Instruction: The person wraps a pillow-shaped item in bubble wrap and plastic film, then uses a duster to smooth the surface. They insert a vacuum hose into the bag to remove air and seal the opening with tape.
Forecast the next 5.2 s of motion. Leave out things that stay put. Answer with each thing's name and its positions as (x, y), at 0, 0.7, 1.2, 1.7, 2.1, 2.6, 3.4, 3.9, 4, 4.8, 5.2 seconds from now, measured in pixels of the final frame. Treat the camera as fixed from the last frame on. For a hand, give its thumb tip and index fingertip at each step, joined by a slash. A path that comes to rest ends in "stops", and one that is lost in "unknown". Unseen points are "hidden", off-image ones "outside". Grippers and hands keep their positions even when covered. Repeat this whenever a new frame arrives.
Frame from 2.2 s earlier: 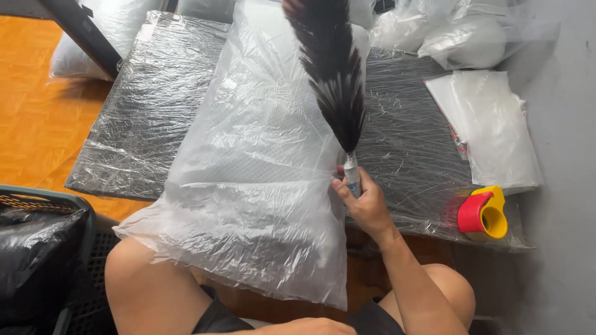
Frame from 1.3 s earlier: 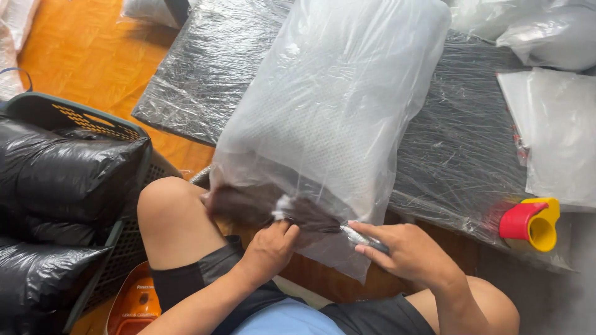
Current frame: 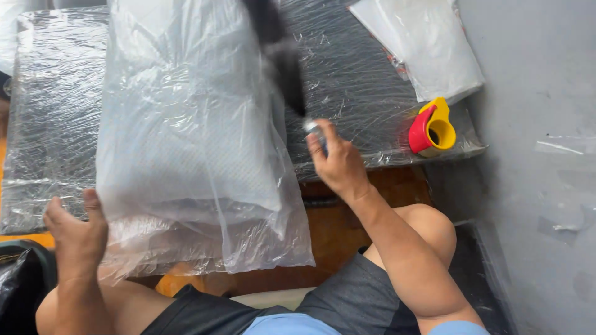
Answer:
white pillow in a clear plastic bag: (194, 121) (196, 128) (201, 124) (194, 127) (181, 153) (147, 137) (118, 170) (118, 170) (118, 170) (154, 152) (162, 138)
dark feather duster: (281, 61) (204, 232) (299, 63) (288, 39) (205, 56) (205, 75) (204, 97) (242, 260) (238, 208) (178, 107) outside
left hand: (91, 190)/(65, 202) (97, 198)/(111, 196) (119, 180)/(124, 197) (114, 176)/(126, 189) (132, 172)/(129, 178) (134, 171)/(128, 171) outside/(35, 198) outside/(22, 212) outside/(30, 209) (104, 180)/(91, 172) (137, 170)/(121, 165)
right hand: (309, 143)/(311, 130) (300, 221)/(295, 218) (312, 130)/(317, 142) (312, 115)/(319, 107) (269, 121)/(268, 100) outside (277, 142)/(290, 130) (295, 238)/(295, 219) (305, 218)/(307, 203) (256, 115)/(269, 101) (271, 10)/(293, 10)

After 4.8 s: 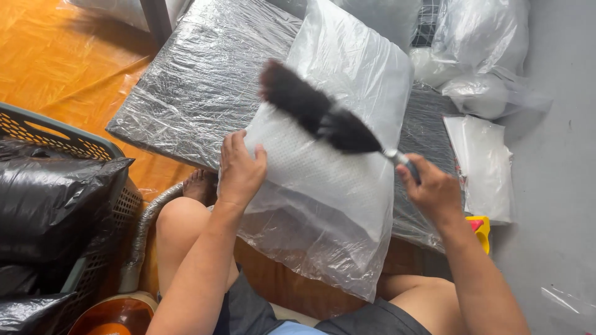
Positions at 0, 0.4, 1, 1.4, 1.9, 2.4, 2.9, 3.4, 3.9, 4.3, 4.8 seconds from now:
white pillow in a clear plastic bag: (328, 154) (324, 143) (326, 143) (336, 145) (345, 143) (363, 133) (361, 140) (357, 150) (363, 152) (368, 146) (373, 146)
dark feather duster: (333, 126) (390, 52) (349, 172) (449, 146) (439, 136) (465, 125) (441, 139) (431, 149) (395, 173) (436, 159) (473, 159)
left hand: (258, 147)/(246, 134) (275, 152)/(259, 139) (226, 119)/(216, 120) (275, 142)/(240, 139) (301, 144)/(274, 144) (321, 130)/(286, 122) (331, 225)/(318, 240) (318, 229)/(303, 223) (315, 241)/(310, 243) (305, 235)/(300, 237) (310, 243)/(301, 248)
right hand: (401, 167)/(407, 161) (432, 103)/(437, 109) (408, 226)/(409, 216) (422, 221)/(416, 231) (384, 202)/(389, 214) (401, 184)/(400, 198) (403, 206)/(398, 206) (419, 219)/(413, 226) (395, 247)/(403, 257) (426, 217)/(421, 230) (435, 208)/(433, 212)

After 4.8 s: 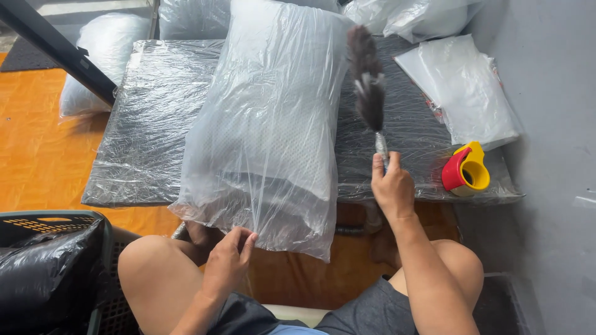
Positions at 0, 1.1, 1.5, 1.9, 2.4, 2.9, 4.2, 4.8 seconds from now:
white pillow in a clear plastic bag: (268, 126) (255, 131) (258, 135) (261, 135) (262, 128) (273, 121) (278, 121) (279, 136)
dark feather duster: (371, 93) (310, 91) (260, 82) (291, 46) (373, 91) (380, 93) (394, 97) (378, 92)
left hand: (254, 238)/(250, 245) (212, 155)/(189, 164) (223, 160)/(200, 162) (223, 159)/(203, 162) (212, 147)/(194, 162) (232, 134)/(222, 146) (283, 192)/(281, 173) (215, 178)/(203, 189)
right hand: (375, 157)/(382, 161) (347, 167)/(354, 150) (332, 105)/(335, 88) (345, 90)/(353, 81) (374, 133)/(397, 126) (319, 151)/(325, 150) (409, 156)/(428, 146) (414, 135)/(410, 144)

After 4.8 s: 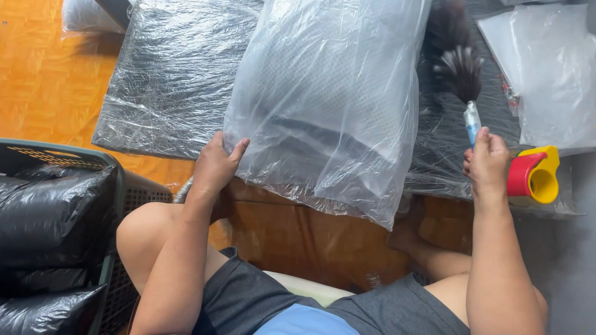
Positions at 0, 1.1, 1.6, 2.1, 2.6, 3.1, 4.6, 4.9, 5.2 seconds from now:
white pillow in a clear plastic bag: (328, 102) (321, 94) (337, 91) (358, 95) (350, 95) (348, 100) (352, 85) (353, 86) (358, 87)
dark feather duster: (461, 67) (442, 67) (486, 103) (482, 100) (478, 106) stops
gray vacuum hose: (184, 191) (184, 191) (184, 191) (184, 191) (184, 191) (372, 236) (336, 202) (344, 192) (348, 189)
left hand: (246, 141)/(231, 150) (222, 116)/(209, 125) (286, 140)/(270, 134) (294, 164)/(278, 160) (310, 209)/(294, 161) (272, 149)/(274, 148) (288, 165)/(272, 164) (296, 152)/(283, 153) (297, 153)/(292, 156)
right hand: (488, 128)/(477, 137) (471, 153)/(469, 160) (417, 162)/(439, 141) (476, 158)/(457, 171) (393, 207)/(415, 206) (374, 231)/(391, 221) (290, 181)/(296, 165) (309, 177)/(309, 162) (322, 181)/(322, 167)

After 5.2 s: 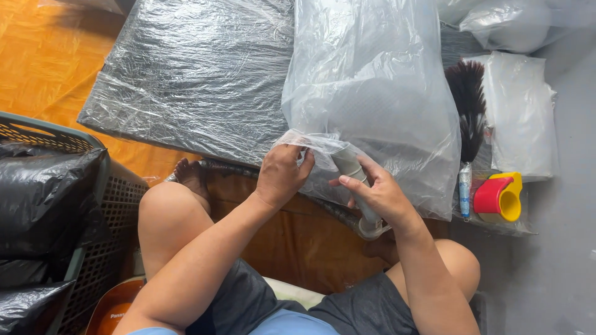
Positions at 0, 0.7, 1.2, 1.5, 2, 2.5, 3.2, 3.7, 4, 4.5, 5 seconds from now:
gray vacuum hose: (359, 191) (335, 206) (341, 199) (341, 198) (335, 205) (331, 206) (321, 205) (313, 214) (309, 214) (308, 213) (302, 218)
left hand: (308, 153)/(302, 155) (315, 154)/(309, 153) (315, 157)/(312, 154) (316, 157)/(313, 154) (316, 158)/(312, 160) (323, 158)/(317, 168) (322, 160)/(321, 171) (322, 170)/(305, 163) (318, 167)/(304, 164) (320, 166)/(304, 165) (313, 156)/(308, 149)
right hand: (339, 179)/(337, 167) (327, 190)/(322, 193) (336, 175)/(344, 157) (340, 169)/(341, 158) (336, 167)/(339, 164) (334, 162)/(337, 160) (327, 152)/(330, 148) (331, 166)/(331, 167) (331, 175)/(337, 174) (322, 165)/(325, 162) (311, 177)/(313, 177)

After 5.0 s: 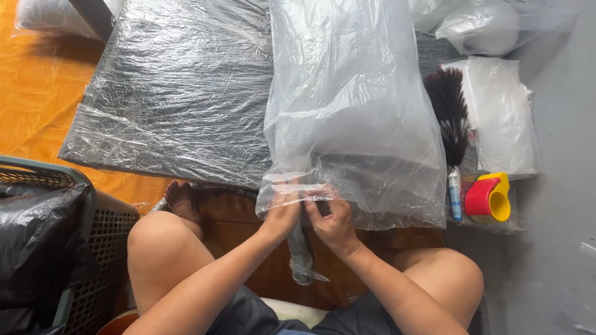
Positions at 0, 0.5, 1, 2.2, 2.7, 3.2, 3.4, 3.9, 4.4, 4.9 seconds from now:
white pillow in a clear plastic bag: (351, 110) (352, 111) (352, 110) (362, 121) (362, 118) stops
gray vacuum hose: (297, 237) (306, 232) (317, 223) (319, 220) (321, 227) (324, 226) (325, 228) (332, 227) (326, 228) (323, 230)
left hand: (304, 176)/(298, 167) (323, 169)/(314, 165) (327, 170)/(314, 170) (280, 160)/(253, 168) (317, 186)/(311, 183) (307, 187)/(308, 189) (334, 154)/(318, 161) (338, 166)/(324, 169) stops
right hand: (303, 197)/(305, 197) (309, 177)/(314, 162) (311, 183)/(301, 174) (329, 178)/(319, 186) (323, 175)/(319, 182) (323, 169)/(320, 176) (320, 168)/(318, 172) (330, 166)/(328, 167) (339, 170)/(343, 161) (358, 192)/(347, 204)

